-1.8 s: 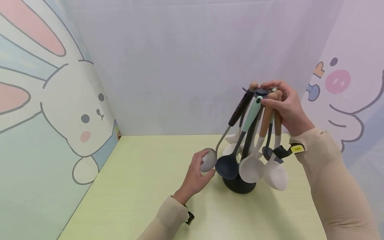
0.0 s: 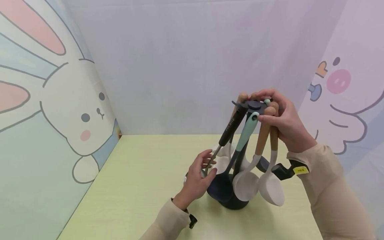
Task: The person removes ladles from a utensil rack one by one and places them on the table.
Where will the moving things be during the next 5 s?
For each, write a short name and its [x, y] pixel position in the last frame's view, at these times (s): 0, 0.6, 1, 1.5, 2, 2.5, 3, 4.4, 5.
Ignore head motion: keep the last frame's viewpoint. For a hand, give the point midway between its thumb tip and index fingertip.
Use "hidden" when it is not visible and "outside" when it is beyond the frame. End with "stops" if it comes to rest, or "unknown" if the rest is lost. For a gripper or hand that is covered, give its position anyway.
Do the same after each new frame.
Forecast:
steel ladle with black handle: [218, 149] [220, 148] [222, 150] [222, 150] [221, 149] [220, 148] [218, 148] [197, 148] [190, 150]
left hand: [216, 161] [217, 162] [219, 167] [219, 168] [218, 167] [217, 166] [216, 167] [198, 164] [191, 163]
right hand: [258, 107] [257, 102] [259, 100] [261, 98] stops

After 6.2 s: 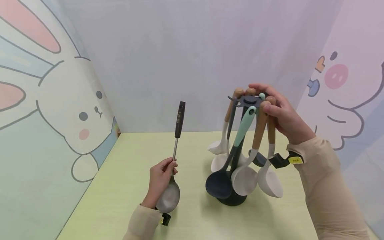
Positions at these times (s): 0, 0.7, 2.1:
steel ladle with black handle: [175, 153] [169, 156] [156, 162]
left hand: [175, 163] [170, 165] [155, 170]

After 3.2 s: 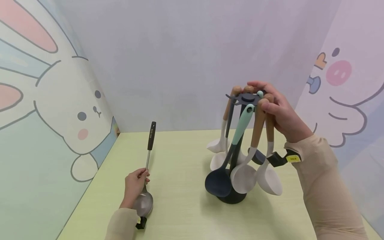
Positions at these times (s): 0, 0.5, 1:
left hand: [145, 173] [142, 175] [138, 175]

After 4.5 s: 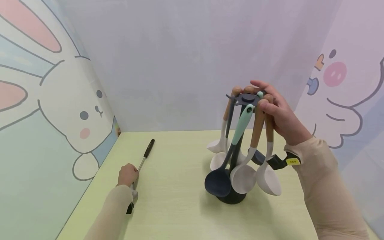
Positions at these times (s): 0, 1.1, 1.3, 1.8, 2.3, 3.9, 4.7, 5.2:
left hand: [134, 177] [156, 151] [174, 143] [209, 140] [226, 138] [230, 150] [227, 150] [226, 149]
right hand: [256, 89] [256, 96] [259, 99] [269, 100] [267, 99] [263, 95] stops

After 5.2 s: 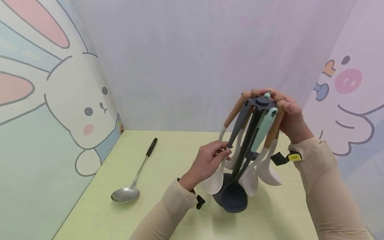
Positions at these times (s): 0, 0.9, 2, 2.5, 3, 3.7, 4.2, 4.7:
white ladle with gray handle: [229, 147] [225, 146] [211, 143] [201, 145] [192, 146] [183, 148] [176, 151] [172, 152]
left hand: [232, 152] [229, 153] [214, 147] [204, 150] [196, 150] [186, 151] [178, 154] [174, 153]

